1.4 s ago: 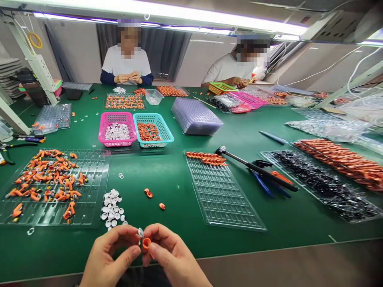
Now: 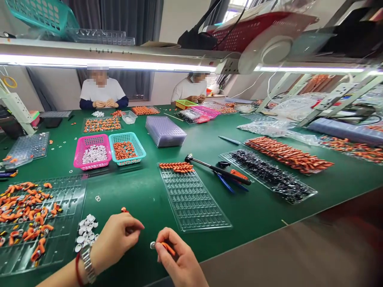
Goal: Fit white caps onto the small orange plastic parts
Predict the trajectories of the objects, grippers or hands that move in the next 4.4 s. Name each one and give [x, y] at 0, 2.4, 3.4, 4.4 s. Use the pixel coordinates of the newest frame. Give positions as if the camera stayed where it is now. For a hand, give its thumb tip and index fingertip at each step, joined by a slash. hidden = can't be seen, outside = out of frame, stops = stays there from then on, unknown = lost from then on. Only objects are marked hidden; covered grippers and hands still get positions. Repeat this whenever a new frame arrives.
orange curved earpiece body: [168, 248] [135, 264] [118, 274] [120, 280]
small orange cap: hidden [119, 268] [111, 262] [118, 272]
left hand: [138, 231]/[146, 234] [120, 270]/[118, 263] [110, 261]/[112, 254] [122, 277]/[118, 275]
right hand: [156, 240]/[157, 250] [115, 264]/[125, 267] [126, 266]/[122, 260] [123, 279]/[119, 279]

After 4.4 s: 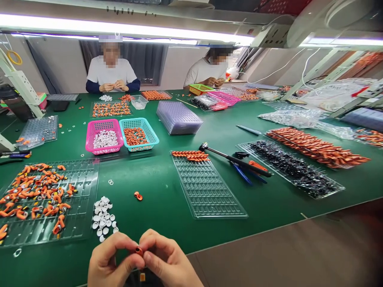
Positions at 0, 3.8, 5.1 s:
small orange cap: [138, 250] [144, 257] hidden
left hand: [144, 255]/[138, 253] [130, 259]/[141, 260] unknown
right hand: [144, 257]/[138, 256] [150, 263]/[145, 253] [142, 262]/[145, 249]

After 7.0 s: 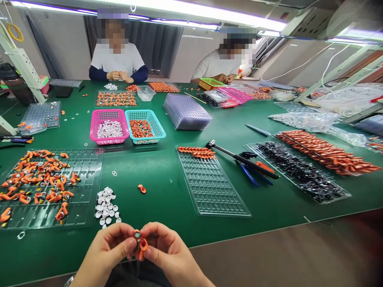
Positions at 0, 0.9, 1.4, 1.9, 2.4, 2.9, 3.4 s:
orange curved earpiece body: [142, 247] [149, 253] [149, 256] [146, 263] [146, 259] [146, 250] [145, 247]
small orange cap: [137, 234] [143, 249] [144, 251] hidden hidden hidden hidden
left hand: [138, 239]/[139, 241] [142, 254]/[140, 258] [144, 253]/[141, 258] [147, 250]/[144, 244] [142, 253]/[146, 250] [139, 254]/[150, 247] [139, 254]/[152, 253]
right hand: [143, 253]/[142, 237] [142, 255]/[148, 250] [143, 255]/[147, 252] [145, 252]/[142, 253] [147, 248]/[145, 254] [148, 247]/[145, 255] [150, 247]/[147, 258]

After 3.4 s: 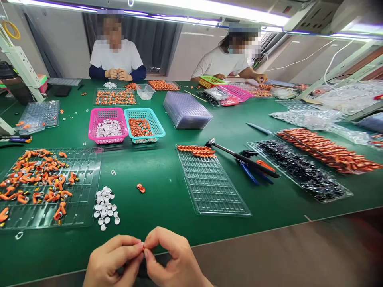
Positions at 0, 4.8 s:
right hand: [148, 248]/[146, 258] outside

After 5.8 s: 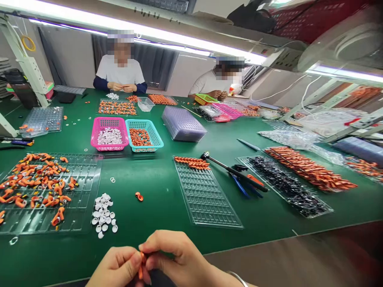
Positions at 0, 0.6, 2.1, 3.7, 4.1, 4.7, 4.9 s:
orange curved earpiece body: [141, 265] [139, 261] [138, 265] hidden [190, 159] hidden hidden
right hand: [141, 259]/[136, 255] [142, 258]/[136, 251] [138, 264]/[133, 263] unknown

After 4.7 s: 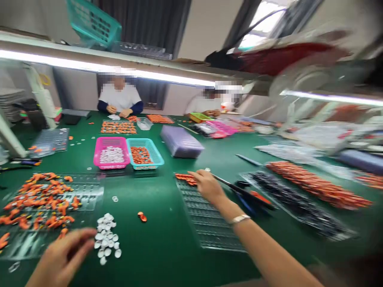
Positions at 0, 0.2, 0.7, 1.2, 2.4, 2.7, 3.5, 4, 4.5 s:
orange curved earpiece body with yellow tab: hidden hidden hidden [139, 260] [153, 270] [151, 267] [138, 270] stops
left hand: [96, 245]/[96, 237] [72, 199]/[73, 201] [92, 210]/[91, 210] [133, 277]/[128, 258] [131, 273]/[129, 256] [130, 269]/[130, 253] [126, 268]/[131, 257] [126, 270]/[132, 266] [126, 267]/[130, 265]
right hand: [189, 178]/[187, 175] [185, 197]/[177, 192] [160, 247]/[148, 245] [137, 270]/[139, 263] [145, 264]/[144, 275] [140, 261]/[143, 275] [139, 256]/[140, 270] [138, 261]/[140, 274] [141, 259]/[140, 272]

